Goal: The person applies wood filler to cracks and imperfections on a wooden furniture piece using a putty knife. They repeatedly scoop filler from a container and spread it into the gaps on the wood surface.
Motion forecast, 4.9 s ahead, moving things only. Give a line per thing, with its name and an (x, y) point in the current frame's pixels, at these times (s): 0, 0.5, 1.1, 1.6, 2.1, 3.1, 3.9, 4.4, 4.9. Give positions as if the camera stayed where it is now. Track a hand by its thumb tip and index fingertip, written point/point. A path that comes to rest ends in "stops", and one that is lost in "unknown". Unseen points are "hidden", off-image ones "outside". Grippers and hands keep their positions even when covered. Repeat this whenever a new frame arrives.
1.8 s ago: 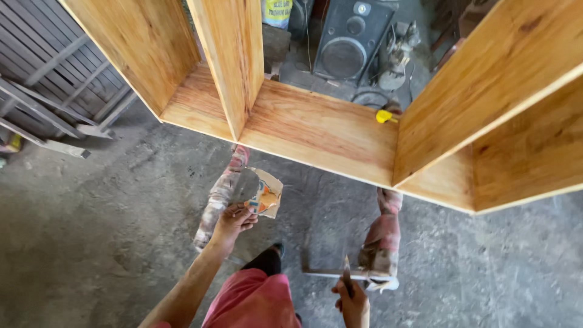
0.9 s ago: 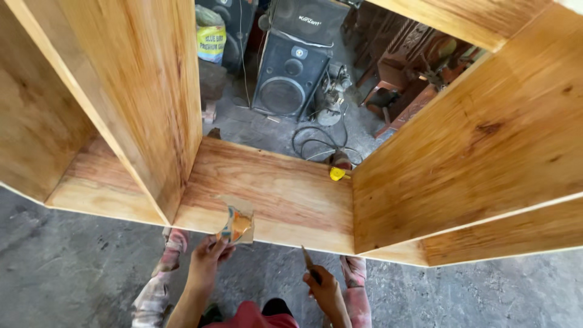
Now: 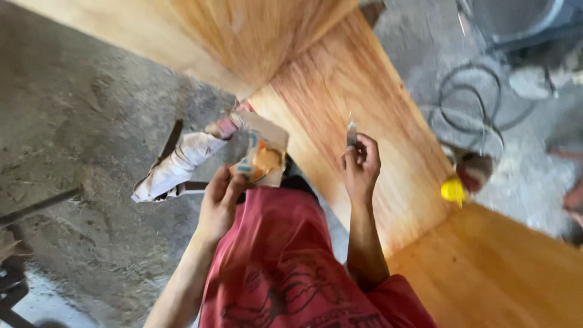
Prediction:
cardboard scrap with wood filler: (264, 153) (266, 151) (245, 148) (248, 127) (276, 100) (278, 124) (280, 118) (264, 154) (248, 152)
narrow metal putty knife: (352, 137) (341, 123) outside outside (367, 71) (329, 161) (346, 160) outside outside
left hand: (241, 175)/(249, 169) (248, 174)/(249, 174) (227, 164)/(232, 162) (227, 144)/(232, 142) (244, 124)/(246, 125) (254, 159)/(257, 156) (252, 153)/(258, 150) (240, 184)/(245, 178) (224, 181)/(229, 174)
right hand: (350, 145)/(354, 136) (341, 135)/(343, 127) outside outside (368, 87)/(373, 69) (346, 180)/(340, 169) (353, 163)/(351, 155) outside outside

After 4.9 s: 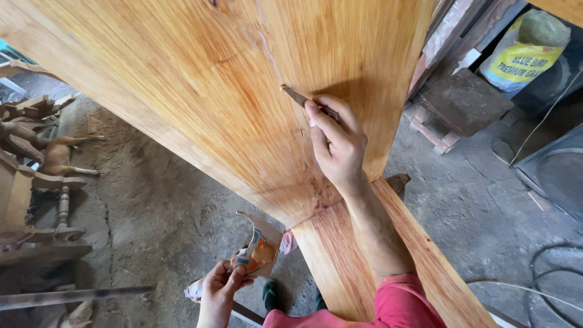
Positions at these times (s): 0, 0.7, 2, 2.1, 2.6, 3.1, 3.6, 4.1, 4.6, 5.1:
cardboard scrap with wood filler: (261, 249) (262, 246) (265, 246) (265, 246) (266, 245) (270, 243) (272, 245) (275, 244) (277, 237) (279, 233)
narrow metal putty knife: (308, 104) (321, 104) (341, 98) (341, 98) (340, 104) (333, 84) (319, 75) (317, 84) (323, 67) (323, 67)
left hand: (239, 268)/(244, 264) (240, 264)/(246, 258) (241, 264)/(247, 259) (242, 264)/(248, 260) (242, 260)/(248, 256) (245, 258)/(251, 253) (248, 261)/(254, 256) (250, 260)/(257, 256) (253, 254)/(259, 252) (255, 250)/(260, 246)
right hand: (314, 115)/(309, 100) (323, 115)/(308, 99) (337, 104)/(320, 91) (334, 102)/(316, 93) (335, 108)/(313, 101) (346, 92)/(325, 80) (341, 84)/(320, 77) (331, 86)/(307, 80) (330, 79)/(322, 66) (324, 78)/(311, 64)

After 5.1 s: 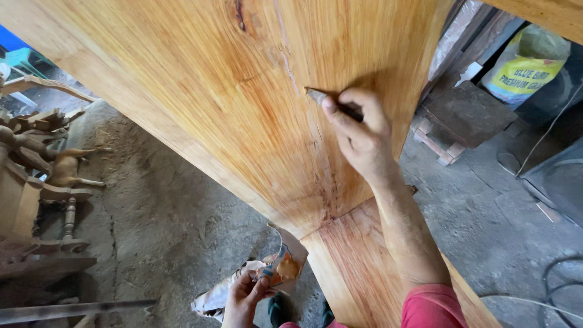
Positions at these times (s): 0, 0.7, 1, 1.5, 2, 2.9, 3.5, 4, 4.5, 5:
narrow metal putty knife: (335, 104) (353, 102) (341, 79) (334, 87) (327, 81) (332, 67) (368, 75) (376, 67) (362, 72) (358, 64)
right hand: (335, 113)/(326, 101) (342, 107)/(327, 100) (348, 94)/(334, 85) (342, 92)/(328, 84) (337, 95)/(322, 88) (333, 87)/(327, 65) (345, 83)/(332, 69) (352, 72)/(338, 59) (341, 82)/(324, 71) (339, 73)/(316, 61)

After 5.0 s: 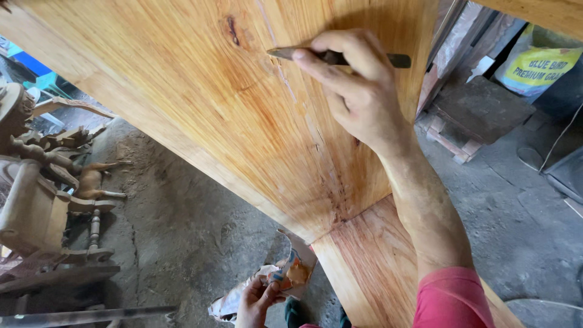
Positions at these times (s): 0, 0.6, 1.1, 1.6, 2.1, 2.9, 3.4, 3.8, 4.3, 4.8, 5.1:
narrow metal putty knife: (335, 57) (330, 65) (325, 84) (297, 48) (288, 43) (281, 47) (254, 46) (349, 152) (361, 150) (345, 102) (343, 99)
left hand: (273, 284)/(277, 280) (270, 289)/(274, 286) (270, 288)/(275, 284) (272, 293)/(277, 288) (269, 294)/(274, 289) (269, 295)/(273, 292) (267, 295)/(271, 291) (270, 281)/(276, 278) (282, 279)/(288, 273) (282, 289)/(286, 282) (284, 288)/(288, 281)
right hand: (320, 69)/(295, 57) (318, 79)/(293, 73) (315, 99)/(294, 94) (318, 59)/(297, 52) (313, 45)/(292, 45) (304, 52)/(283, 48) (296, 48)/(272, 44) (351, 152)/(348, 145) (364, 155)/(363, 144) (354, 114)/(353, 102) (346, 115)/(345, 101)

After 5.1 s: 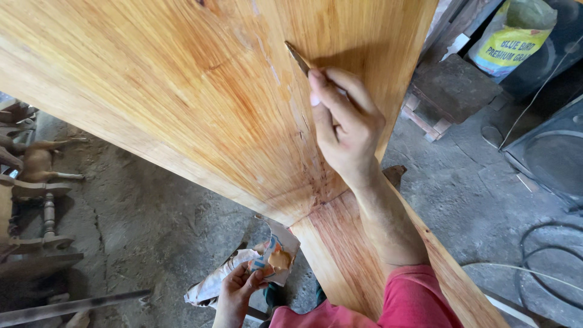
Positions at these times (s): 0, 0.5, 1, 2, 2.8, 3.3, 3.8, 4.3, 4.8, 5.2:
narrow metal putty knife: (310, 70) (325, 75) (330, 47) (323, 27) (317, 80) (321, 69) (340, 92) (352, 35) (343, 69) (331, 92)
left hand: (258, 273)/(262, 264) (255, 273)/(259, 265) (252, 273)/(255, 263) (253, 274)/(256, 265) (255, 276)/(260, 270) (256, 280)/(260, 273) (260, 275)/(266, 269) (264, 280)/(269, 275) (260, 273)/(265, 267) (259, 273)/(264, 268)
right hand: (314, 91)/(312, 73) (326, 85)/(313, 70) (314, 53)/(300, 41) (316, 30)/(286, 20) (303, 90)/(289, 85) (317, 79)/(297, 75) (333, 105)/(319, 100) (356, 47)/(328, 36) (336, 77)/(315, 74) (335, 94)/(321, 95)

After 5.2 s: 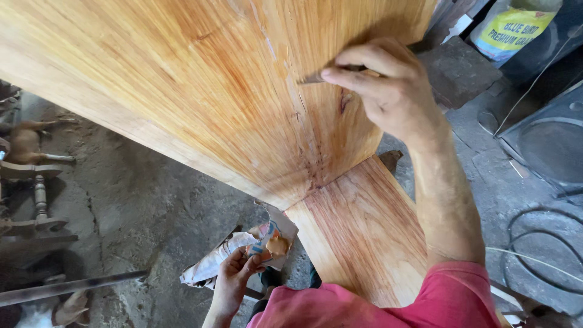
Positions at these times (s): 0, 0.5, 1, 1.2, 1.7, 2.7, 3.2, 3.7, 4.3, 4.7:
cardboard scrap with wood filler: (277, 239) (274, 243) (272, 245) (269, 247) (270, 247) (254, 251) (234, 250) (238, 246) (248, 248) (253, 249)
narrow metal putty knife: (339, 72) (304, 1) (294, 8) (320, 56) (323, 100) (327, 163) (264, 269) (259, 267) (316, 111) (313, 110)
left hand: (255, 257)/(261, 250) (254, 259)/(259, 252) (251, 262)/(257, 254) (249, 265)/(255, 258) (250, 267)/(256, 259) (238, 276)/(241, 270) (225, 284)/(228, 265) (230, 281)/(234, 262) (236, 275)/(243, 264) (242, 275)/(249, 264)
right hand: (343, 74)/(327, 76) (364, 8)/(342, 4) (347, 14)/(327, 11) (345, 59)/(318, 57) (337, 2)/(340, 15) (329, 162)/(328, 155) (282, 278)/(268, 268) (275, 278)/(261, 265) (324, 125)/(325, 114) (317, 125)/(318, 114)

